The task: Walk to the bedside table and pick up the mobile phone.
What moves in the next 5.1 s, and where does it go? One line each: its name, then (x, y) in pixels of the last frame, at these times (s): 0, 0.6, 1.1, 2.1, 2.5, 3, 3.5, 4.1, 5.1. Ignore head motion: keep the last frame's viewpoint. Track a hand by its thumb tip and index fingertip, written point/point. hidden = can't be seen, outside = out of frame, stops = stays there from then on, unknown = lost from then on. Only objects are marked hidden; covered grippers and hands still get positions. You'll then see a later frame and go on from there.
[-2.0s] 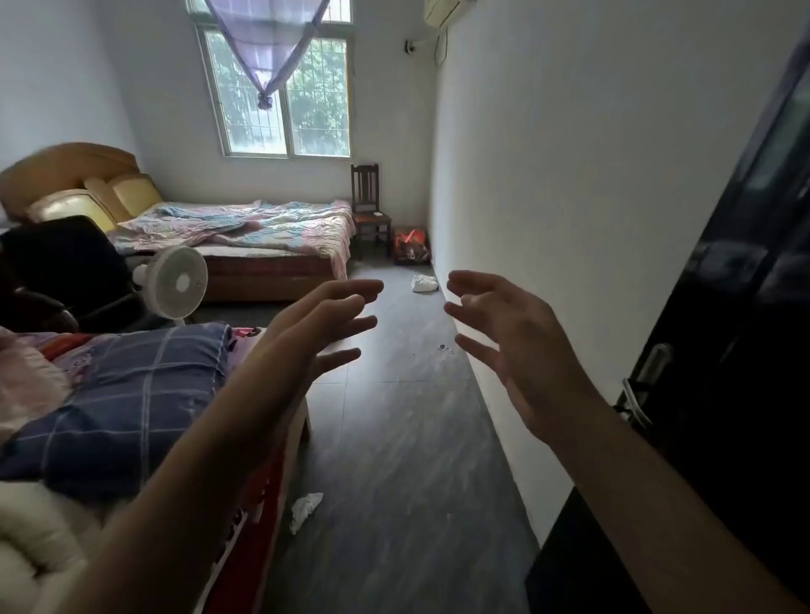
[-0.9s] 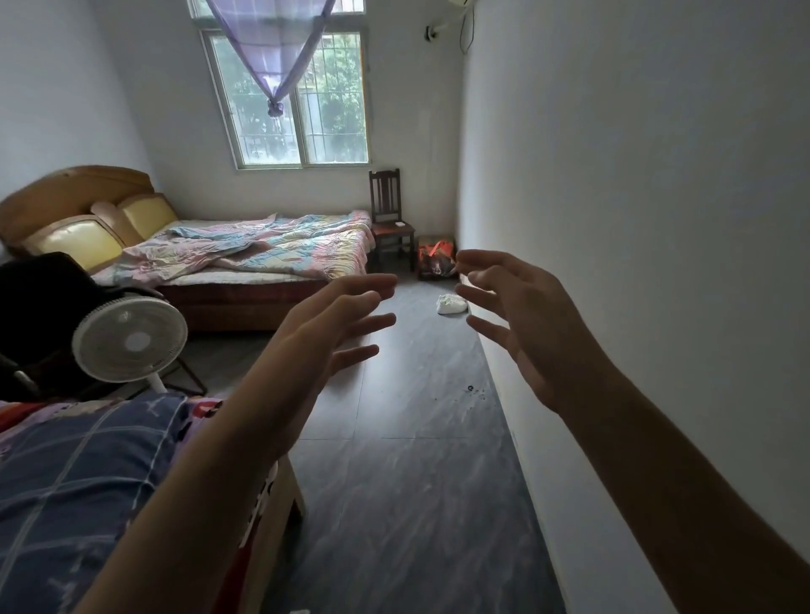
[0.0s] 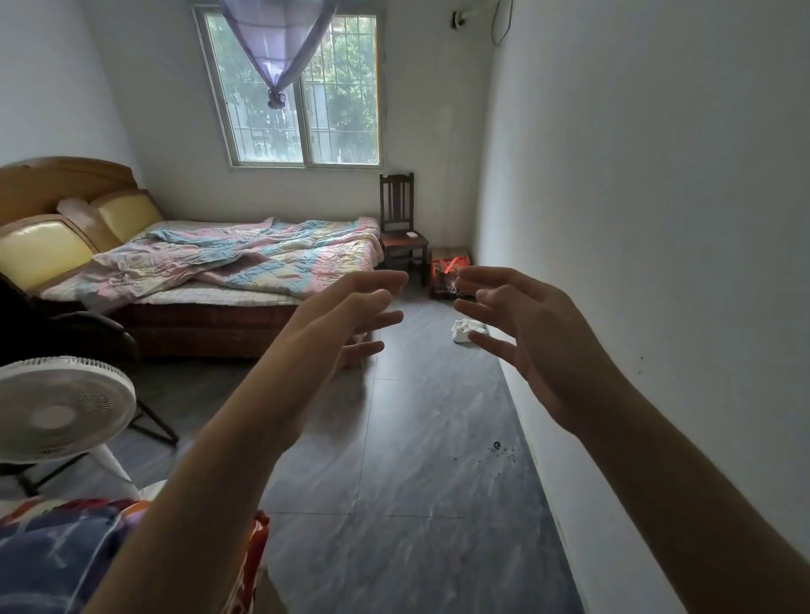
left hand: (386, 297)/(417, 284) (398, 220)/(413, 216) (404, 183)/(412, 183) (283, 161)/(289, 159) (256, 147)/(256, 144) (203, 156)/(199, 152) (119, 165)/(112, 164) (60, 162)/(60, 164) outside
right hand: (482, 292)/(459, 274) (449, 225)/(436, 219) (435, 189)/(426, 183) (307, 165)/(301, 159) (281, 156)/(275, 150) (227, 155)/(221, 152) (140, 170)/(132, 164) (81, 168)/(73, 164) outside

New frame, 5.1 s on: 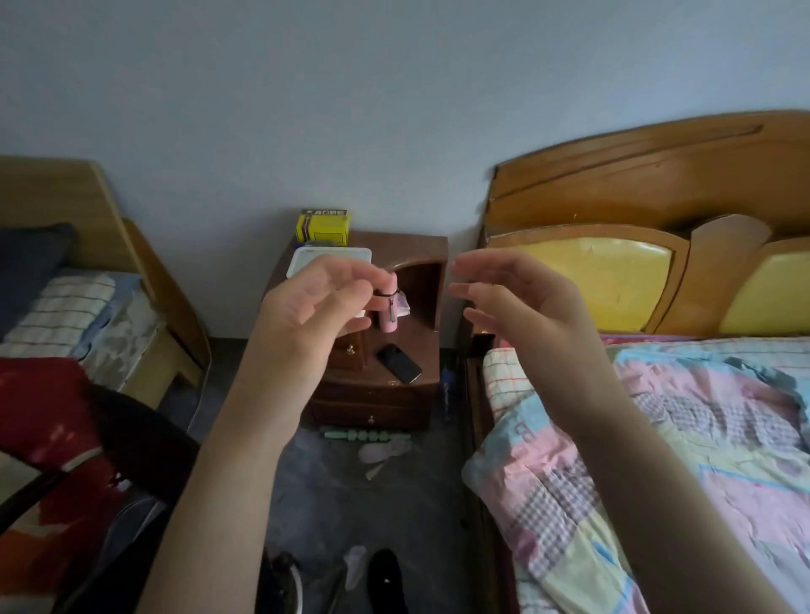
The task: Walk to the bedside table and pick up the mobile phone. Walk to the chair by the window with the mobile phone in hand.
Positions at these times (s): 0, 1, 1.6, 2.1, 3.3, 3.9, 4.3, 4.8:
black smartphone: (399, 363) (399, 363) (397, 358) (401, 358) (637, 181) hidden hidden hidden
left hand: (365, 280)/(399, 283) (355, 260)/(363, 262) (362, 310)/(368, 312) (367, 290)/(376, 289) (579, 117)/(600, 120) unknown
right hand: (475, 289)/(456, 267) (412, 324)/(411, 315) (400, 373)/(411, 359) (391, 369)/(415, 360) (586, 214)/(649, 180) unknown

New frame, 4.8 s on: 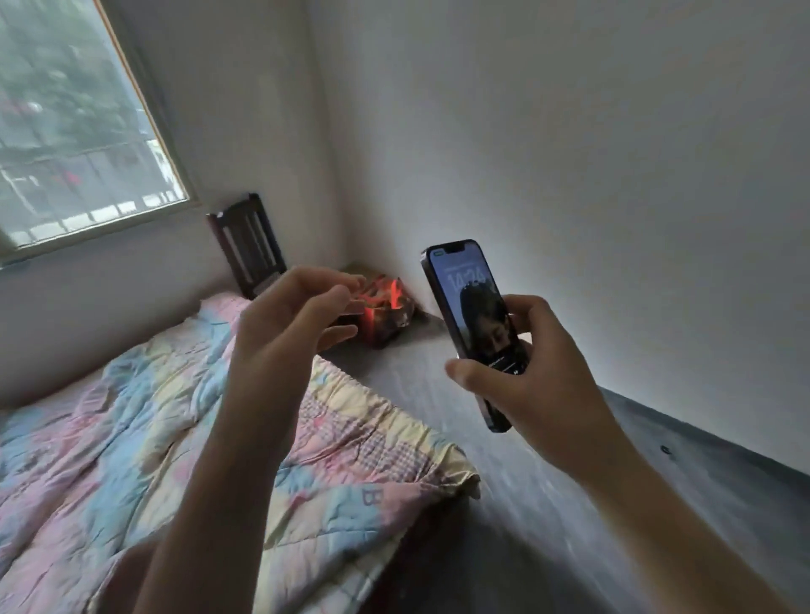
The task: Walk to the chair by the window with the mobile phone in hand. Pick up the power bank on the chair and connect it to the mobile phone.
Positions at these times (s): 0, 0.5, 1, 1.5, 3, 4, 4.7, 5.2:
black smartphone: (478, 333) (614, 254) (554, 187) (498, 175) (390, 150) (325, 156) (256, 191) (254, 220)
left hand: (341, 296)/(363, 298) (582, 231)/(580, 225) (545, 165)/(546, 168) (489, 135)/(496, 158) (364, 139)/(387, 143) (299, 152)/(321, 151) (235, 188)/(249, 188) (237, 218)/(251, 218)
right hand: (445, 370)/(483, 314) (591, 271)/(627, 229) (539, 202)/(570, 148) (540, 163)/(540, 146) (407, 147)/(400, 139) (331, 158)/(325, 157) (270, 194)/(265, 192) (288, 256)/(285, 255)

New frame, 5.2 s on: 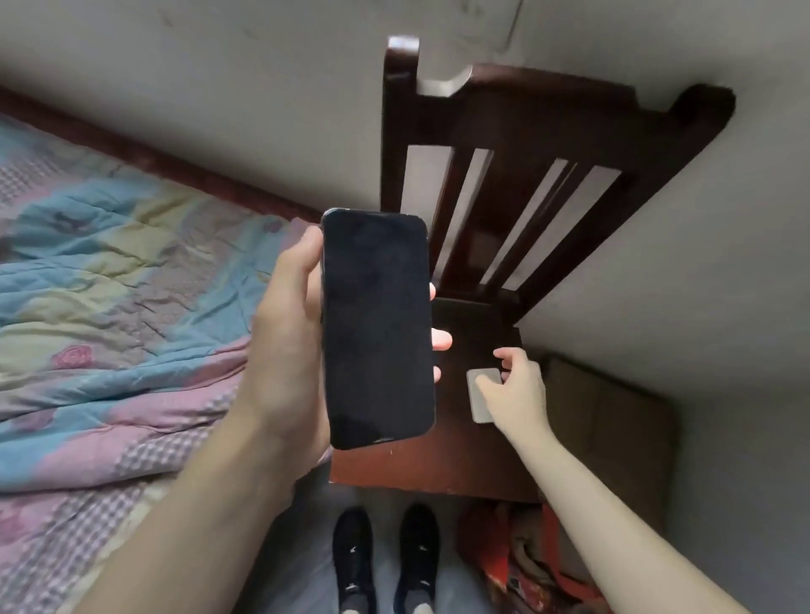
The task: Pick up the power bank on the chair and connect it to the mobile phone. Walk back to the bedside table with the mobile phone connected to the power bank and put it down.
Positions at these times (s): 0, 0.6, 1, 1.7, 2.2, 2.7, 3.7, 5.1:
black smartphone: (377, 328) (428, 322) (467, 287) (642, 139) hidden hidden hidden hidden
white magnetic power bank: (485, 394) (483, 392) (467, 388) outside hidden hidden hidden hidden
left hand: (324, 232)/(420, 273) (402, 264)/(448, 293) (439, 220)/(483, 254) unknown
right hand: (483, 380)/(494, 355) (465, 399)/(501, 384) (459, 364)/(494, 351) outside/(705, 274) unknown

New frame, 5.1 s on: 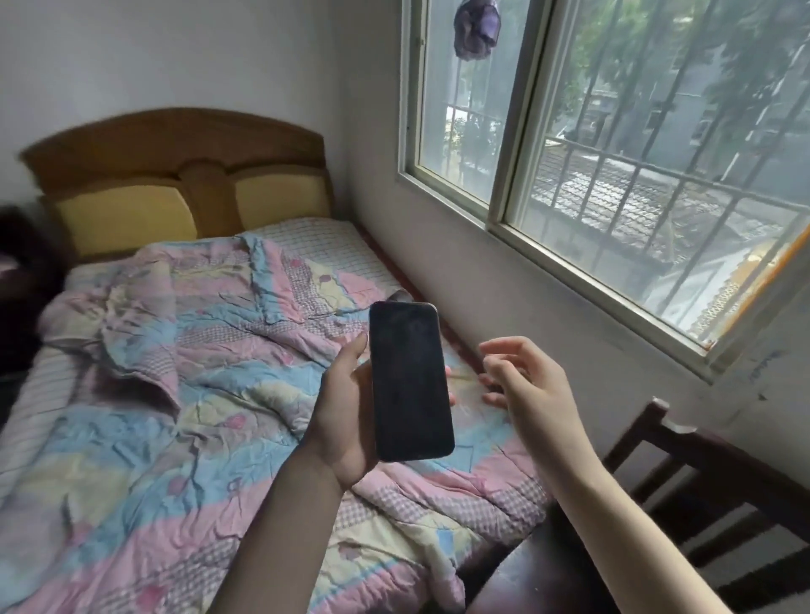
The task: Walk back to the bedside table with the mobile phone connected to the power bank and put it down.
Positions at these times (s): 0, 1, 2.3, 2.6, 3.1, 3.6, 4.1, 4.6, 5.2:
black smartphone: (410, 381) hidden hidden hidden hidden hidden outside outside outside
right hand: (489, 356)/(477, 350) outside unknown

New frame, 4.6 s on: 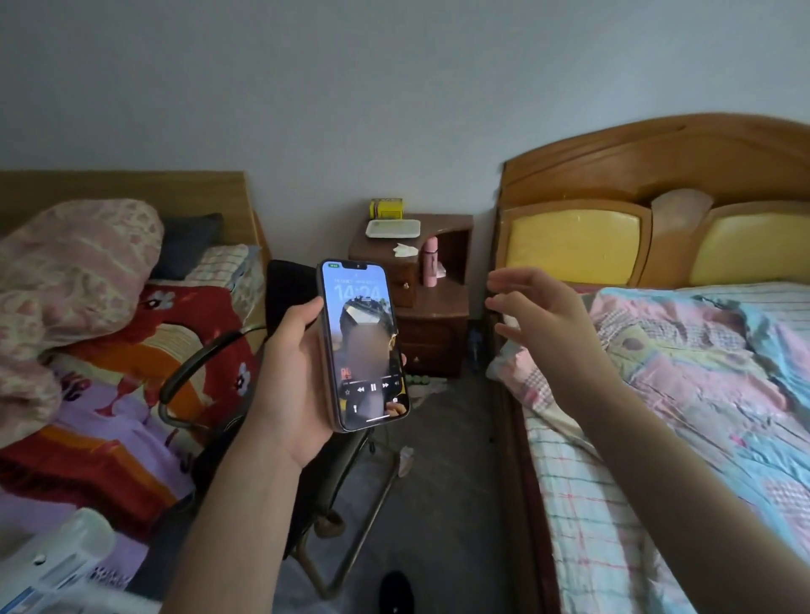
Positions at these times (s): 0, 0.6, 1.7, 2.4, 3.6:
black smartphone: (364, 344) (358, 219) (443, 154) (404, 151) (362, 238)
left hand: (327, 302)/(376, 305) (335, 189)/(365, 193) (430, 140)/(455, 141) (391, 139)/(409, 140) (335, 198)/(336, 196)
right hand: (499, 296)/(488, 279) (445, 193)/(435, 179) (489, 144)/(484, 137) (414, 140)/(415, 148) (359, 244)/(366, 236)

